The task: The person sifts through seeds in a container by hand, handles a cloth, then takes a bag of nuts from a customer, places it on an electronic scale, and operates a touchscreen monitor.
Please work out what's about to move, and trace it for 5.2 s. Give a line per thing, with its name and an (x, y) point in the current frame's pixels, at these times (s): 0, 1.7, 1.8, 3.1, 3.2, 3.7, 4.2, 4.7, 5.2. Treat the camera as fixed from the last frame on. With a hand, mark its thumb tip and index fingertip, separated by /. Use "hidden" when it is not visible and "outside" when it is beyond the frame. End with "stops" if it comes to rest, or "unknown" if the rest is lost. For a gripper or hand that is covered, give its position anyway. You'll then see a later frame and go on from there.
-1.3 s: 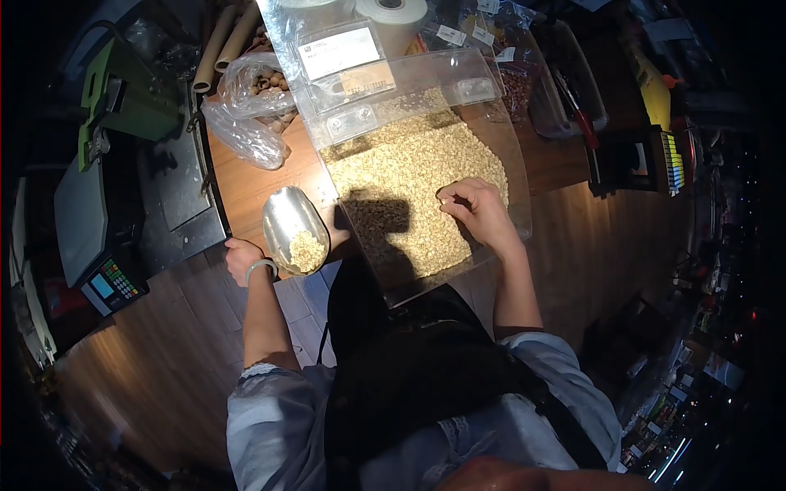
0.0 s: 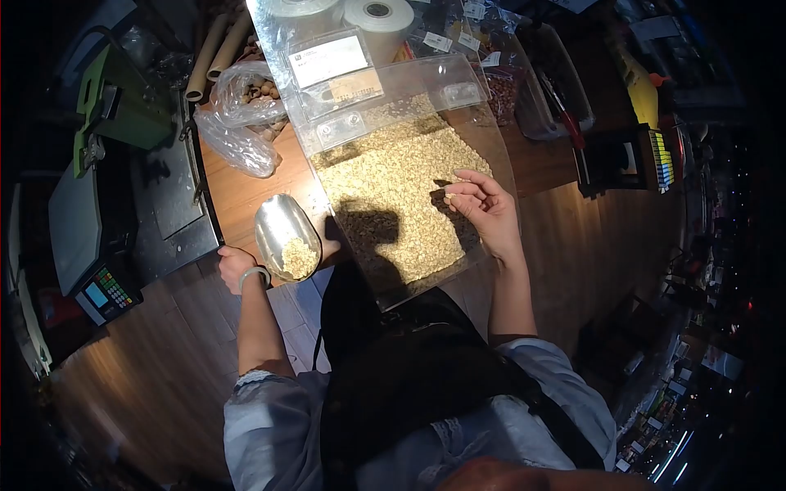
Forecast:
right hand: (455, 201)/(458, 173) (403, 204)/(402, 198) (409, 202)/(405, 198) (403, 108)/(404, 100) (399, 112)/(400, 113) (374, 198)/(368, 184) (449, 187)/(436, 178) (454, 195)/(445, 182) (455, 242)/(447, 214)

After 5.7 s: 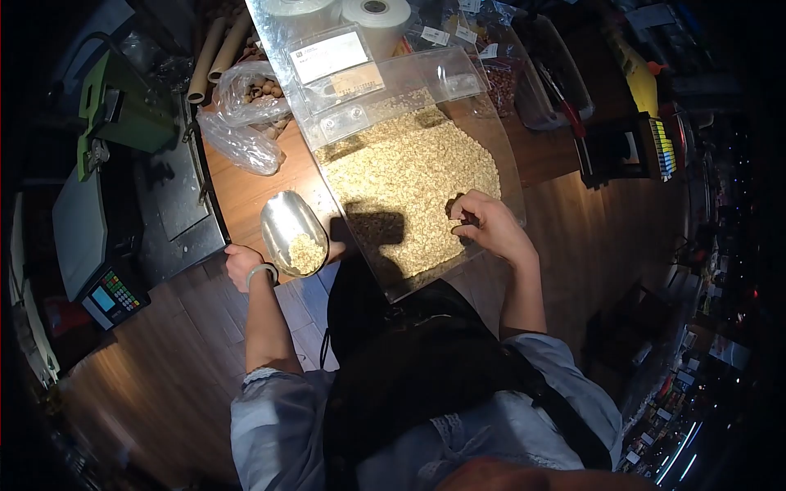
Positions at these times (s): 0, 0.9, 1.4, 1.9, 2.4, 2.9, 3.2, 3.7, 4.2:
right hand: (457, 233)/(459, 217) (456, 232)/(458, 221) (448, 236)/(446, 227) (445, 237)/(444, 227) (447, 235)/(447, 230) (423, 240)/(423, 234) (336, 266)/(336, 259) (306, 254)/(301, 243) (315, 235)/(307, 236)

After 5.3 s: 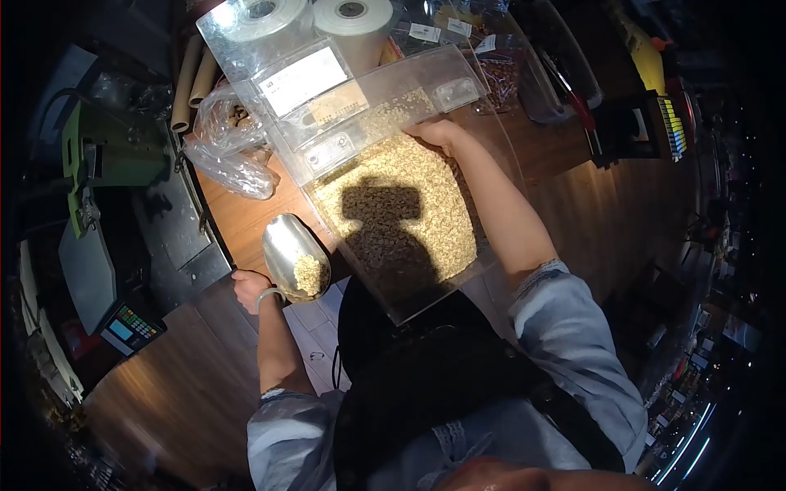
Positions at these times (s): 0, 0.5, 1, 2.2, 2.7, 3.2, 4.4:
right hand: (401, 126)/(411, 130) (372, 209)/(356, 198) (417, 218)/(410, 206) (406, 193)/(399, 177) (408, 190)/(405, 177) (462, 172)/(453, 168) (432, 170)/(420, 169)

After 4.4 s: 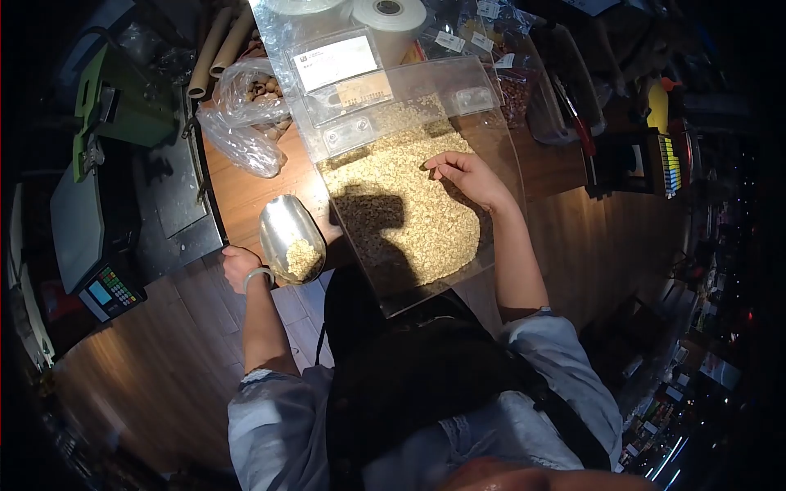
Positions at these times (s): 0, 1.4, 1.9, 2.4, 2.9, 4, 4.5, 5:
clear plastic bag of nuts: hidden (582, 254) (582, 254) (582, 254) (582, 254) (522, 375) (213, 384) (76, 304)
left hand: (226, 248)/(238, 260) (224, 248)/(240, 259) (226, 247)/(243, 258) (220, 260)/(225, 255) (288, 231)/(255, 171) (534, 366)/(544, 353) (163, 377)/(176, 364) (58, 315)/(59, 293)
right hand: (439, 170)/(428, 168) (432, 222)/(433, 215) (451, 214)/(417, 212) (290, 244)/(288, 251) (351, 237)/(395, 187) (527, 443)/(527, 417) (281, 414)/(257, 367) (135, 352)/(138, 338)

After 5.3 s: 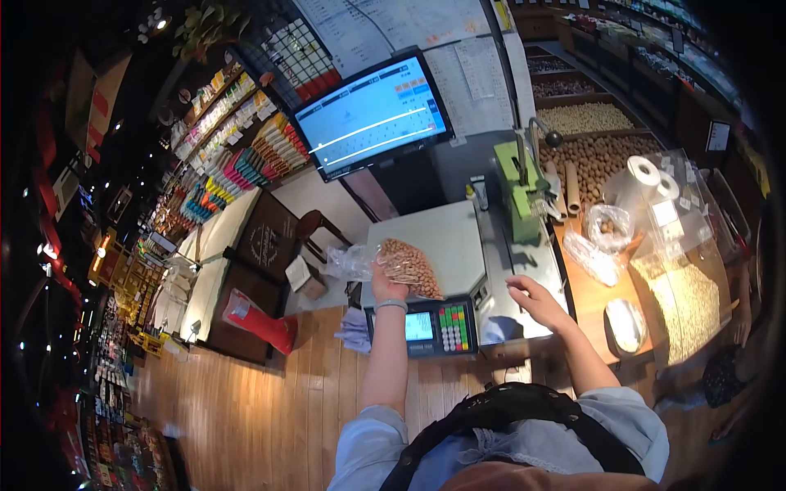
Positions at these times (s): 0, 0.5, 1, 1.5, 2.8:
clear plastic bag of nuts: (403, 266) (409, 248) (409, 248) (409, 248) (429, 256)
left hand: (371, 260)/(386, 247) (386, 275)/(376, 270) (351, 324)/(350, 319) (360, 326)/(360, 322) (408, 220)/(419, 226)
right hand: (510, 293)/(508, 282) (425, 158)/(426, 127) (414, 141)/(417, 117) (416, 152)/(419, 126) (510, 275)/(509, 276)

